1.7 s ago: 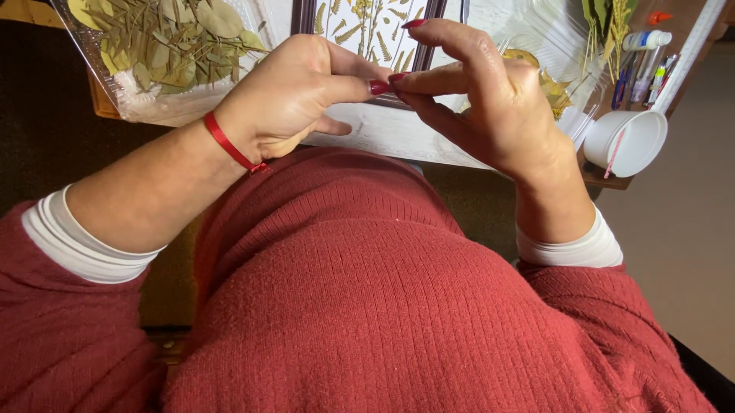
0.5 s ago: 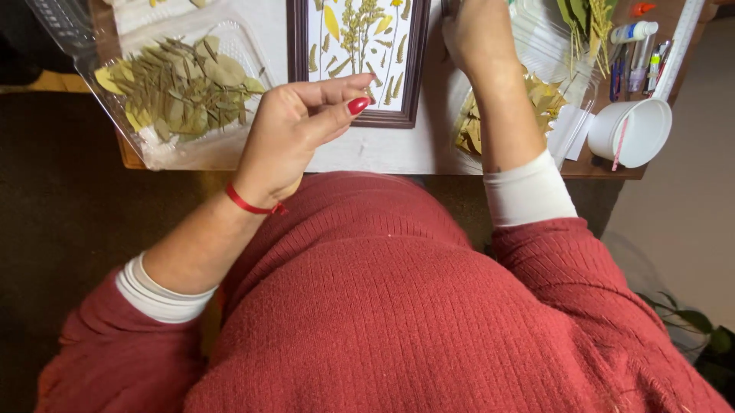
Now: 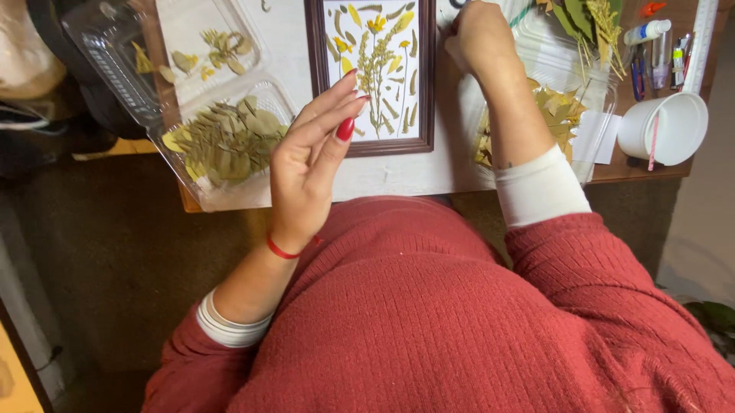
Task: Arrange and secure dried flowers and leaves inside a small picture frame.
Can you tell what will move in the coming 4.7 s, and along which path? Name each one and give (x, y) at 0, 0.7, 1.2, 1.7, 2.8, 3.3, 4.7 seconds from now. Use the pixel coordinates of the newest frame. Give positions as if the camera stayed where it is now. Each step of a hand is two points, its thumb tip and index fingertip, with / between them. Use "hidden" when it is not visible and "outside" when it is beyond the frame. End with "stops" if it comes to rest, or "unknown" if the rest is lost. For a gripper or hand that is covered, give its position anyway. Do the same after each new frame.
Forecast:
metal tweezers: hidden (470, 29) (508, 72) (506, 87) (522, 113) (506, 118) (470, 36)
small piece of white adhesive tape: hidden hidden (395, 105) (388, 112) (391, 112) (384, 118) hidden
left hand: (347, 128)/(361, 101) (350, 114)/(361, 67) (338, 176)/(389, 114) (324, 185)/(382, 124) (325, 181)/(380, 126) (324, 179)/(376, 127) (345, 121)/(362, 108)
right hand: (458, 41)/(465, 31) (450, 59)/(437, 30) (465, 90)/(468, 81) (453, 104)/(463, 94) (459, 122)/(480, 104) (432, 124)/(458, 111) (456, 44)/(471, 27)

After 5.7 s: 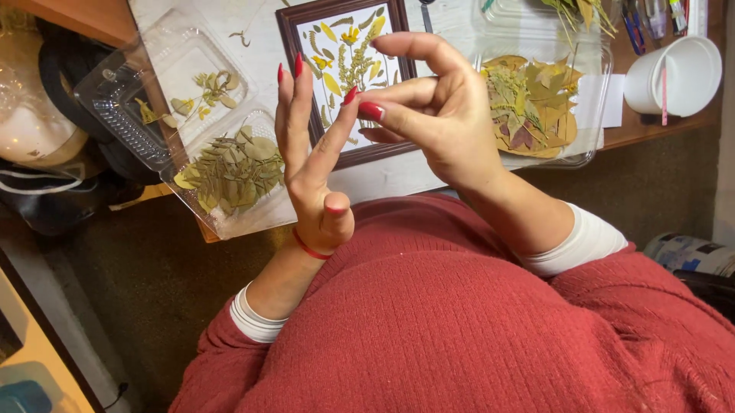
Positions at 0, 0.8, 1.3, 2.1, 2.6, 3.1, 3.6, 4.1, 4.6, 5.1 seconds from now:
left hand: (333, 205)/(358, 102) (313, 211)/(356, 109) (310, 210)/(354, 109) (310, 208)/(352, 108) (304, 207)/(346, 110) (314, 208)/(347, 108) (311, 207)/(345, 107) (321, 210)/(346, 109) (264, 197)/(342, 118) (299, 154)/(340, 115)
right hand: (379, 107)/(384, 44) (370, 116)/(373, 43) (371, 115)/(369, 50) (368, 115)/(365, 53) (367, 114)/(361, 54) (366, 115)/(360, 55) (365, 115)/(360, 53) (364, 118)/(359, 56) (364, 118)/(362, 54) (360, 110)/(363, 68)

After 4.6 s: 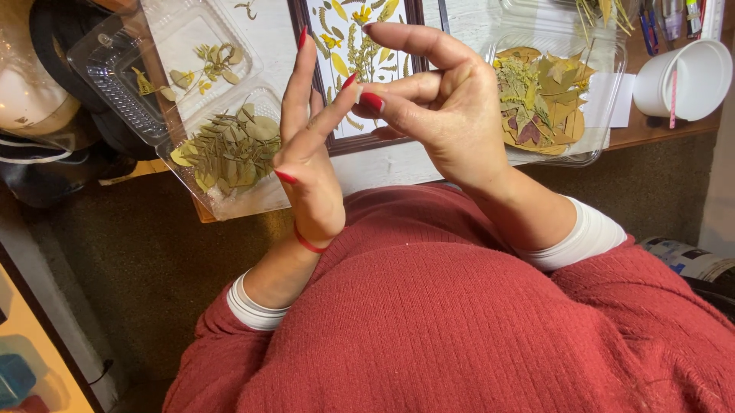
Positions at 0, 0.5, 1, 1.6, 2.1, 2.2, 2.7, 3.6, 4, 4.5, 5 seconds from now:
left hand: (275, 176)/(357, 97) (313, 131)/(356, 93) (343, 119)/(352, 95) (346, 118)/(351, 98) (336, 112)/(342, 91) (327, 109)/(336, 89) (335, 116)/(346, 95) stops
right hand: (382, 98)/(382, 29) (378, 89)/(383, 44) (378, 97)/(377, 32) (375, 99)/(371, 46) (370, 103)/(369, 54) (368, 107)/(367, 57) (360, 99)/(408, 30) (357, 101)/(392, 27) (357, 104)/(397, 20) stops

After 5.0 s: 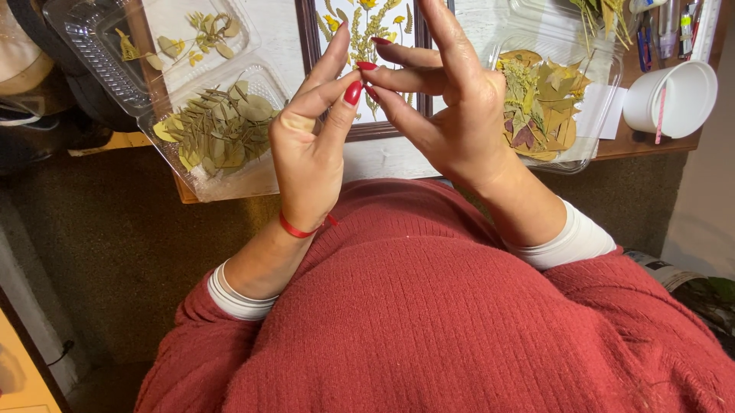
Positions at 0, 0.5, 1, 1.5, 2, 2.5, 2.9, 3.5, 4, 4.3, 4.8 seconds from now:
right hand: (375, 86)/outside (371, 89)/outside (372, 91)/outside (377, 92)/outside (374, 89)/(426, 0) (372, 97)/outside (372, 91)/outside (373, 90)/outside (376, 86)/outside (371, 87)/outside (368, 84)/(433, 35)

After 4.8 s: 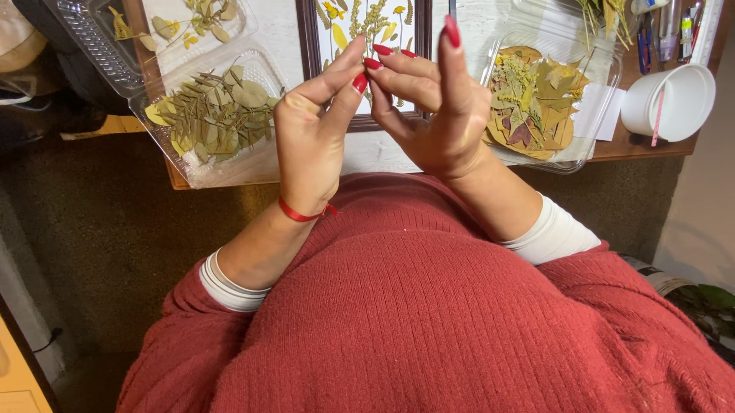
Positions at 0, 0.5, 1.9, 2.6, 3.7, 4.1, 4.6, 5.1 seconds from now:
metal tweezers: (452, 8) (452, 8) (452, 8) (443, 3) (422, 32) (424, 36) (422, 33) (423, 52)
small piece of white adhesive tape: (366, 70) (367, 72) (368, 62) (342, 62) (344, 54) (346, 50) (346, 53) (355, 54)
left hand: (359, 87)/(367, 64) (358, 85)/(366, 59) (356, 85)/(363, 60) (329, 87)/(338, 58) (321, 74)/(340, 53) (327, 72)/(343, 44) (326, 73)/(343, 47) (331, 75)/(348, 48)
right hand: (374, 74)/(448, 21) (379, 80)/(444, 1) (393, 66)/outside (447, 25)/(459, 19) (424, 67)/(418, 18) (415, 72)/(402, 22) (396, 48)/(420, 16) (378, 61)/(403, 32)

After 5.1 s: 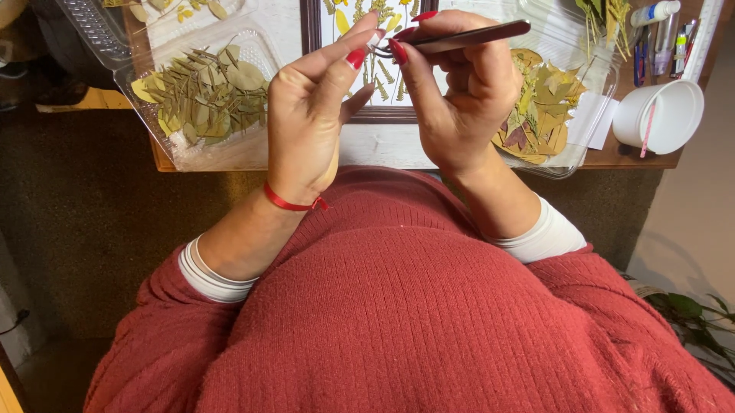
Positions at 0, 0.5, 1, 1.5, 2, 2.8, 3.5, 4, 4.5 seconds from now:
metal tweezers: (456, 40) (467, 23) (449, 63) (419, 101) (474, 40) (456, 43) (480, 35) (494, 30) hidden
left hand: (349, 58)/(367, 32) (352, 61)/(374, 38) (349, 59)/(372, 36) (354, 63)/(374, 39) (353, 65)/(368, 41) (355, 66)/(372, 38) (359, 68)/(377, 43) (362, 67)/(390, 41) (371, 78)/(396, 44)
right hand: (399, 47)/(431, 19) (423, 35)/(451, 28) (402, 51)/(425, 39) (401, 54)/(411, 62) (423, 42)/(450, 28) (406, 50)/(435, 23) outside (466, 47)/(454, 30) (418, 28)/(422, 25)

